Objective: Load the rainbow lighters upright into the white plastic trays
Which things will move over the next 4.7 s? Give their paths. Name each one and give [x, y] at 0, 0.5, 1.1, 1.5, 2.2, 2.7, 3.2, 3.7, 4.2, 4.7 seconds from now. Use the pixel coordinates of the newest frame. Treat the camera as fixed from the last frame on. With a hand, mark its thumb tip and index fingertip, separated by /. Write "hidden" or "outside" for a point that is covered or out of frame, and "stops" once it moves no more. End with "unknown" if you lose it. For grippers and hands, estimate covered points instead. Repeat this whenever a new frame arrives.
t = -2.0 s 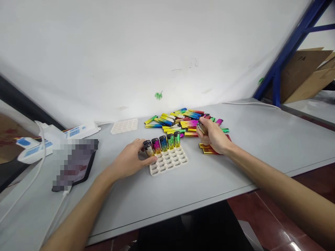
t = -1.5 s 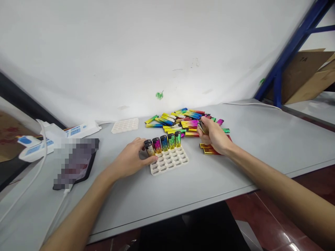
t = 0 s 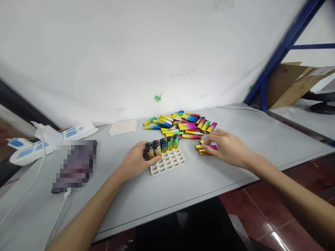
red and gold lighter: [205, 152] [206, 146] [188, 112] [193, 118] [199, 125] [188, 124] [166, 146] [165, 148] stops
red and gold lighter: [222, 142] [222, 142] [222, 142] [222, 142] [222, 142] [222, 142] [222, 142] [222, 142] [228, 145] [195, 122]
right hand: [203, 147]/[207, 149] [215, 152]/[213, 153] [188, 118]/[189, 126] [193, 118]/[194, 134] [198, 121]/[199, 134] [189, 126]/[186, 127] [163, 152]/[164, 148] [166, 150]/[178, 156] [221, 138]/[229, 143] [191, 121]/[193, 129]

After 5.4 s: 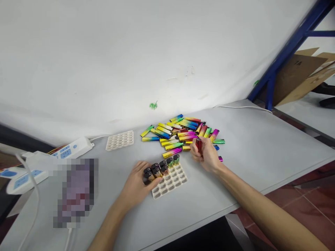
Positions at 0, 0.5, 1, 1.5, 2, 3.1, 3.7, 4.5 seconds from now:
red and gold lighter: [199, 146] [199, 145] [190, 143] [188, 152] [178, 164] [172, 165] stops
magenta and gold lighter: [220, 159] [220, 159] [220, 159] [220, 159] [220, 159] [220, 159] [220, 159] [200, 144]
right hand: [197, 136]/[198, 150] [197, 135]/[198, 150] [188, 142]/[183, 143] [183, 154]/[182, 151] [180, 169]/[178, 161] [174, 171]/[181, 171] [221, 166]/[218, 159] [199, 135]/[199, 139]

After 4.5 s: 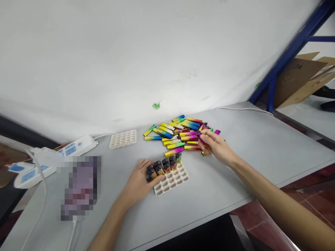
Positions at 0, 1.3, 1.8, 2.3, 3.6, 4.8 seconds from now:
magenta and gold lighter: [203, 142] [205, 142] [205, 143] [191, 150] [180, 161] [180, 161]
blue and gold lighter: [213, 148] [213, 148] [213, 148] [213, 148] [213, 148] [200, 137]
right hand: [200, 134]/[201, 138] [203, 134]/[205, 148] [202, 134]/[204, 148] [190, 144]/[189, 150] [187, 152]/[190, 155] [197, 133]/[196, 135]

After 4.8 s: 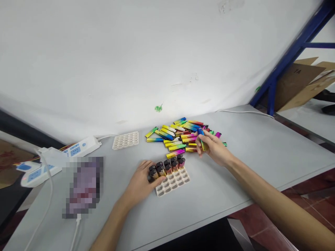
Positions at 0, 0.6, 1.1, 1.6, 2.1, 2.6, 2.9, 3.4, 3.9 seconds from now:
blue and gold lighter: [202, 139] [207, 146] [207, 147] [200, 151] [163, 182] [155, 180] stops
red and gold lighter: hidden hidden hidden hidden [194, 152] [194, 152] [194, 152] [198, 151] [203, 143]
left hand: [164, 175]/[158, 173] [163, 175]/[158, 174] [164, 175]/[158, 175] [164, 180]/[159, 171] [166, 196]/[160, 176] [159, 185]/[153, 182] [164, 184]/[156, 176] [163, 185]/[156, 177] [163, 183]/[159, 174]
right hand: [198, 136]/[198, 137] [204, 137]/[208, 153] [204, 137]/[208, 153] [199, 146]/[196, 154] [163, 189]/[160, 183] [156, 185]/[158, 182] [181, 162]/[182, 162] [203, 155]/[204, 153] [202, 135]/[199, 144]

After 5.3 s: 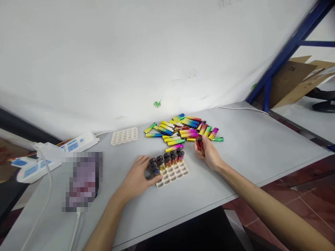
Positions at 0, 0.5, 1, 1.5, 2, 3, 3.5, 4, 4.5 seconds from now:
red and gold lighter: [200, 145] [188, 161] [163, 170] [162, 167] stops
magenta and gold lighter: [213, 133] [213, 133] [213, 133] [213, 133] [213, 132] [203, 136] [204, 141] [204, 142] [195, 148]
left hand: [161, 175]/[156, 167] [162, 176]/[153, 172] [163, 177]/[157, 167] [163, 173]/[156, 167] [162, 173]/[156, 164] [162, 173]/[157, 167] [162, 173]/[157, 168] [162, 173]/[157, 168] [162, 174]/[159, 156]
right hand: [201, 134]/[197, 149] [187, 165]/[187, 159] [163, 175]/[163, 168] [184, 152]/[188, 157] [208, 141]/[217, 128] [205, 126]/[200, 140] [203, 132]/[205, 146] [203, 131]/[203, 146] [192, 145]/[195, 147]

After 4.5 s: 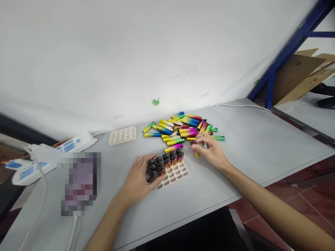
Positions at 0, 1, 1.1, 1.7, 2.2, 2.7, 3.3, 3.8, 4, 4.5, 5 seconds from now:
magenta and gold lighter: [195, 149] [169, 165] stops
red and gold lighter: [204, 127] [204, 127] [204, 127] [204, 128] [209, 124] [209, 131] [208, 132] [205, 132] [194, 141] [181, 160] [179, 161]
left hand: [162, 175]/[158, 156] [162, 176]/[158, 157] [162, 176]/[158, 158] [162, 176]/[159, 159] [161, 175]/[159, 159] [160, 174]/[159, 159] [161, 174]/[158, 160] [161, 174]/[159, 162] stops
right hand: [192, 145]/[196, 147] [173, 170]/[182, 171] [171, 171]/[185, 172] [197, 134]/[206, 123] [205, 129]/[202, 117] [209, 120]/[208, 135] [207, 122]/[209, 135] [206, 123]/[198, 131] [195, 138]/[193, 139] [187, 160]/[187, 156] [184, 164]/[183, 158]

